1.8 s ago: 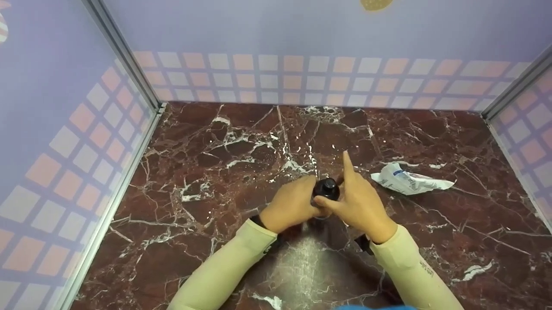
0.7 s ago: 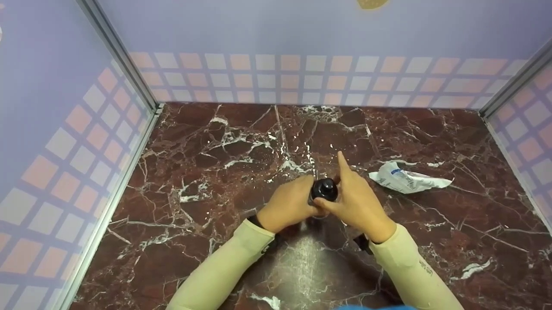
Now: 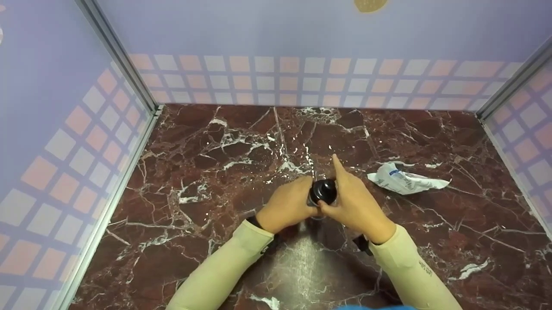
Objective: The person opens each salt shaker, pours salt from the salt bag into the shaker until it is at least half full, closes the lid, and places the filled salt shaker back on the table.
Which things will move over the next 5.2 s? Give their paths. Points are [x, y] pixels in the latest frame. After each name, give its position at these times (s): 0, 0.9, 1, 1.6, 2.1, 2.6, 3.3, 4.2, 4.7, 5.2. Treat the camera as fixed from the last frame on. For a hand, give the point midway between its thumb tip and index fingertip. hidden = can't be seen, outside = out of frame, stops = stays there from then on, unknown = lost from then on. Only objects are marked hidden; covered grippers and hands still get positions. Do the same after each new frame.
black salt shaker lid: [323, 191] [324, 189] [324, 189] [331, 180] [370, 189] [372, 204] stops
white salt bag: [405, 180] [405, 180] [405, 180] [405, 180] [405, 180] [405, 180] [405, 180] [405, 180] [394, 178] [390, 178]
right hand: [323, 175] [325, 173] [325, 172] [332, 168] [369, 181] [370, 198] [368, 200] [407, 171] [396, 170] [395, 171]

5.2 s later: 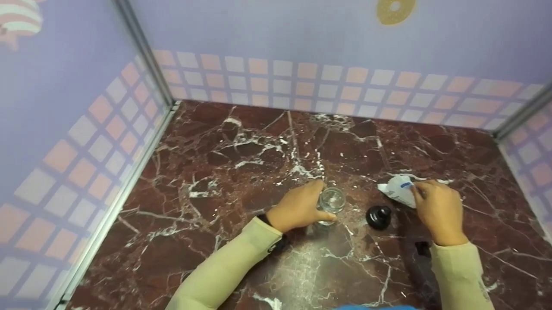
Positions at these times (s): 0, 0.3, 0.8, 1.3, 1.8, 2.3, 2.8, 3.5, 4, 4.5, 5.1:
white salt bag: [401, 189] [402, 190] [403, 185] [397, 191] [393, 197] [387, 205] [386, 228] [380, 233] [368, 228] [366, 213] [372, 213]
left hand: [325, 203] [327, 202] [327, 203] [327, 203] [332, 190] [354, 180] [377, 201] [371, 210] [363, 201] [353, 188] [354, 191]
right hand: [407, 183] [412, 178] [414, 171] [408, 175] [401, 181] [392, 188] [381, 205] [374, 212] [371, 209] [379, 199] [382, 194]

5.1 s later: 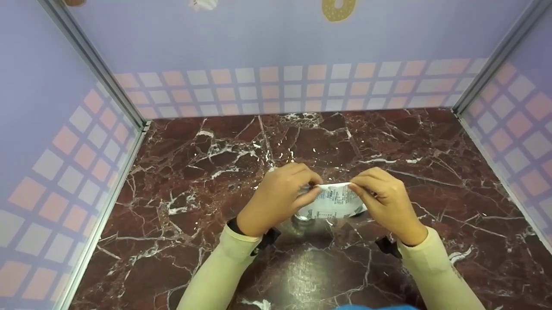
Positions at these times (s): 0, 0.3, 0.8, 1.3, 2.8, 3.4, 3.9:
white salt bag: [332, 201] [333, 202] [334, 192] [336, 184] [353, 182] stops
left hand: [318, 183] [323, 184] [320, 177] [317, 172] [317, 183] stops
right hand: [345, 182] [344, 183] [353, 188] [359, 197] [387, 182] [387, 177] [386, 170]

